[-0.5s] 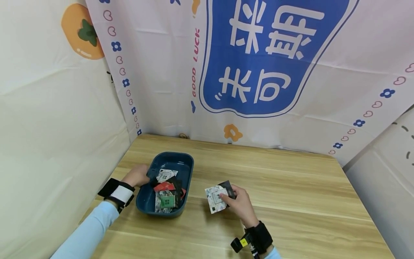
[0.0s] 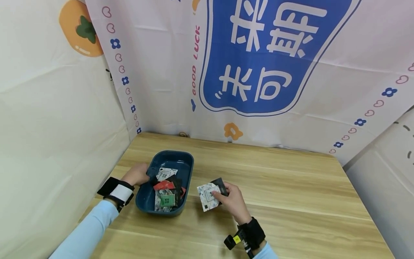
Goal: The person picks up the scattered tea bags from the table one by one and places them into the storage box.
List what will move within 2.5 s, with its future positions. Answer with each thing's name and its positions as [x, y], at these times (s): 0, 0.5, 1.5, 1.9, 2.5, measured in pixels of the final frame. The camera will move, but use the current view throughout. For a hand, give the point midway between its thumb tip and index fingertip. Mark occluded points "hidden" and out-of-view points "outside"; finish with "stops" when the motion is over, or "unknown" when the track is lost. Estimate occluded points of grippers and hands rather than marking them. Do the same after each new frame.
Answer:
bunch of white and black tea bags: [211, 195] [206, 194] [194, 192] [189, 190] [181, 188]
right hand: [208, 191] [202, 190] [192, 188] [188, 186] [180, 182]

